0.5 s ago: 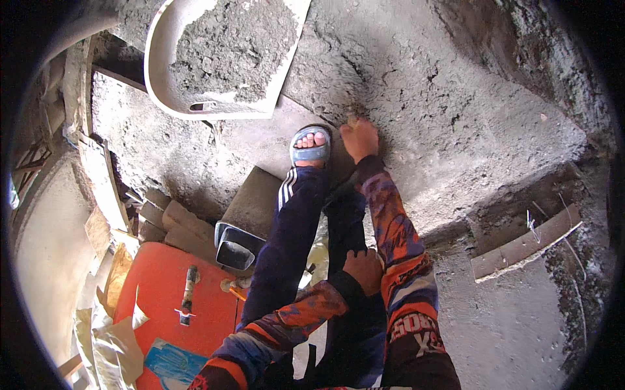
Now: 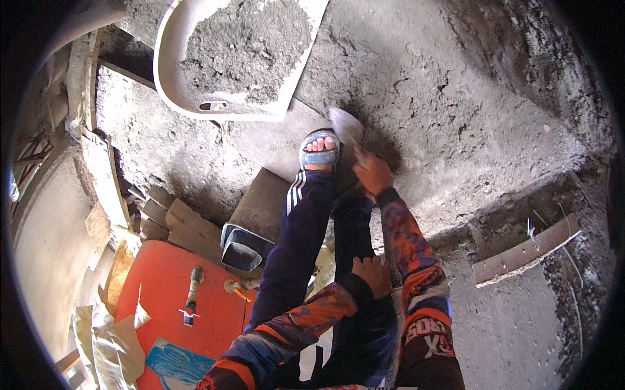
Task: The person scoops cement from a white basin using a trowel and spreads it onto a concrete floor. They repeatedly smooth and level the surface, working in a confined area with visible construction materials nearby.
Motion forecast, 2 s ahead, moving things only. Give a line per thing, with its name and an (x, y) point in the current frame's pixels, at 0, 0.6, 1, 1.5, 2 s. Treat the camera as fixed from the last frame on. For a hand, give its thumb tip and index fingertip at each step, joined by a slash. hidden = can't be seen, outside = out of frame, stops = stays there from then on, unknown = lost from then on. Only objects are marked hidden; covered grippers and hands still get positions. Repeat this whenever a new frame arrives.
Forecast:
metal cement trowel: (352, 136) (372, 118) (382, 151) (376, 136) (384, 113)
left hand: (387, 280)/(385, 264) (387, 274)/(384, 256) (382, 268)/(379, 254) (392, 271)/(389, 253) (396, 260)/(388, 240)
right hand: (358, 165)/(361, 157) (373, 141)/(378, 140) (388, 173)/(393, 166) (382, 152)/(394, 150) (393, 125)/(404, 130)

